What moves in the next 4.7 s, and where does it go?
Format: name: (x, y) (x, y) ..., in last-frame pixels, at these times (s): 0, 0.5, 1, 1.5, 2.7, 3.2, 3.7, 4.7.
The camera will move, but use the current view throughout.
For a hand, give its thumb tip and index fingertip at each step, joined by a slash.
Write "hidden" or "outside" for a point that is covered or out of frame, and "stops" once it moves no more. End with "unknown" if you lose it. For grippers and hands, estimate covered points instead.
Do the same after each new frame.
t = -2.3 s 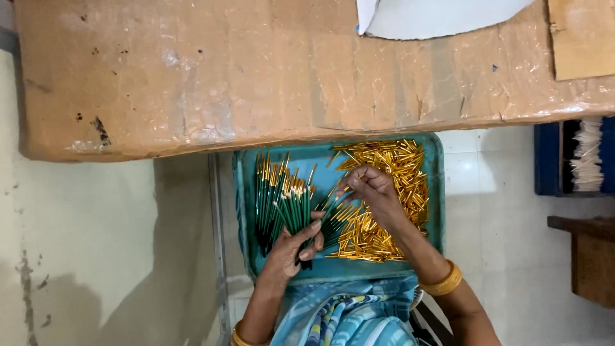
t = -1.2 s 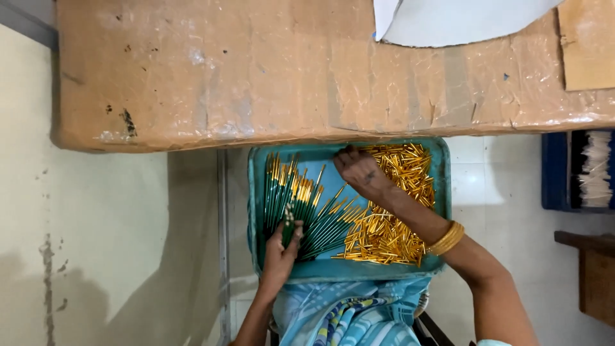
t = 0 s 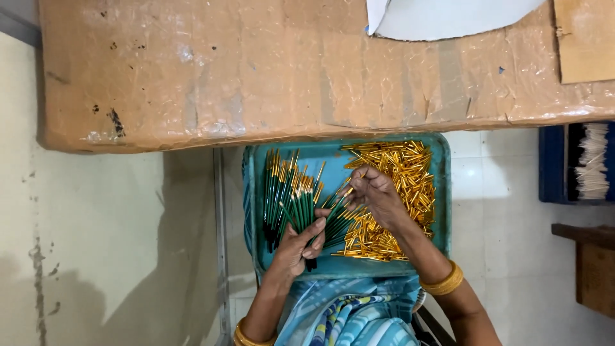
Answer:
bundle of green brush handles: (303, 221) (306, 225) (298, 219) (314, 225) (318, 226) (292, 220) (307, 223) (296, 222)
left hand: (321, 222)/(327, 213) (305, 230)/(304, 216) (314, 223)/(318, 209) (328, 229)/(329, 219) (326, 232)/(324, 225) (299, 233)/(302, 225) (324, 227)/(331, 216) (306, 230)/(312, 220)
right hand: (357, 178)/(352, 181) (343, 160)/(349, 153) (348, 173)/(345, 173) (342, 197)/(340, 200) (342, 202)/(340, 205) (349, 164)/(347, 155) (357, 189)/(354, 191) (359, 165)/(360, 159)

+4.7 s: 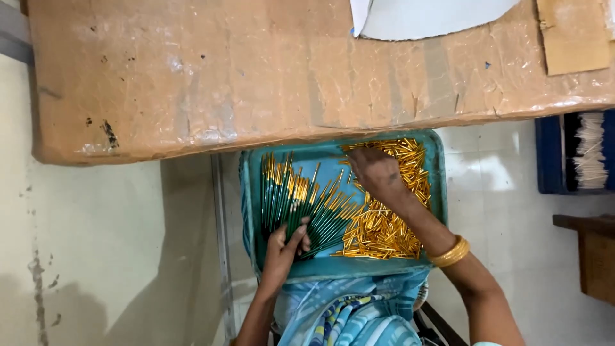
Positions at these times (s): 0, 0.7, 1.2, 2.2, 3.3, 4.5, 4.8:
bundle of green brush handles: (293, 222) (308, 224) (287, 228) (312, 232) (306, 221) (288, 221) (276, 212)
left hand: (303, 229)/(308, 219) (327, 228)/(331, 224) (299, 235)/(304, 227) (325, 235)/(327, 220) (320, 225)/(328, 214) (299, 234)/(299, 215) (290, 225)/(293, 212)
right hand: (352, 162)/(353, 157) (348, 198)/(345, 201) (355, 183)/(341, 166) (344, 203)/(348, 204) (355, 184)/(352, 185) (335, 177)/(334, 173) (346, 186)/(339, 190)

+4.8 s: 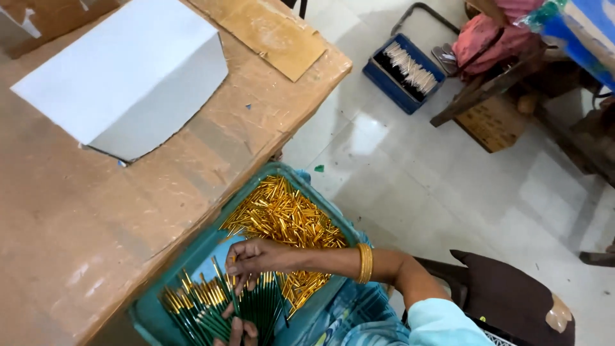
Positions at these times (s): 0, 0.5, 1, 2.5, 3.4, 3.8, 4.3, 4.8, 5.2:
bundle of green brush handles: (219, 322) (233, 325) (229, 329) (212, 331) (226, 319) (215, 328) (217, 328) (221, 337) (225, 320)
left hand: (240, 321)/(235, 306) (251, 320)/(245, 309) (237, 328)/(240, 315) (226, 324)/(218, 308) (236, 315)/(235, 303) (227, 332)/(231, 319) (230, 324)/(235, 307) (221, 341)/(214, 330) (232, 332)/(225, 316)
right hand: (232, 268)/(232, 273) (237, 279)/(242, 282) (239, 226)/(232, 224) (227, 238)/(209, 231) (225, 279)/(231, 281) (217, 245)/(211, 244) (227, 268)/(230, 271) (226, 260)/(224, 257) (217, 251)/(209, 248)

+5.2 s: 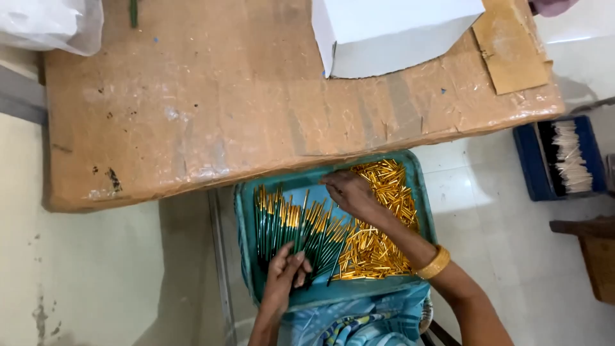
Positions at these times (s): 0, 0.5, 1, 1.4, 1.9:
bundle of green brush handles: (298, 242) (309, 244) (313, 239) (305, 246) (313, 244)
left hand: (299, 254)/(298, 240) (318, 248)/(325, 239) (313, 248)/(315, 229) (306, 250)/(309, 243) (311, 252)/(315, 242)
right hand: (330, 189)/(326, 183) (345, 206)/(345, 209) (337, 203)/(339, 200) (338, 186)/(339, 177) (344, 193)/(344, 190)

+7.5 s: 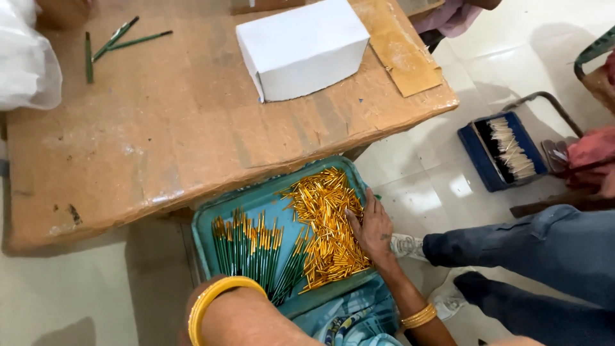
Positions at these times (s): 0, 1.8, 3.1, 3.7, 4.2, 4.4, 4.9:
open brown cardboard box: (267, 6) (267, 6) outside outside outside outside outside
right hand: (347, 211)/(370, 188) (350, 207)/(371, 184) (393, 111)/(399, 110) outside outside outside unknown

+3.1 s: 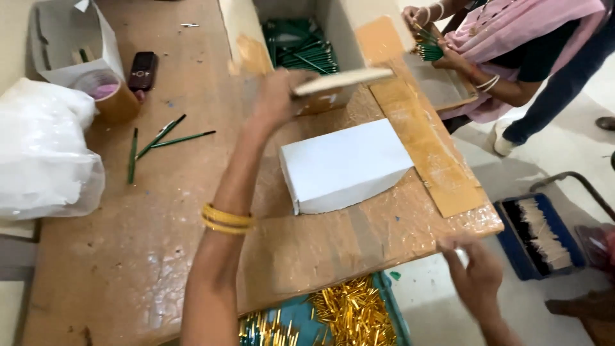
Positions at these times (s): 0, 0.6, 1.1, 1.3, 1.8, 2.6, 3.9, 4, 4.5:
bundle of green brush handles: hidden hidden (319, 74) (317, 42) (299, 111) (259, 264) outside outside outside
open brown cardboard box: (306, 56) (311, 68) (316, 65) (310, 57) (286, 54) (303, 136) hidden hidden hidden
left hand: (305, 99)/(316, 77) (290, 147)/(310, 121) (296, 140)/(310, 117) (298, 126)/(308, 105) (290, 92)/(291, 52) (294, 287)/(265, 254) outside outside outside
right hand: (441, 242)/(447, 240) (315, 101)/(304, 59) (323, 98)/(310, 79) (306, 54)/(303, 50) unknown

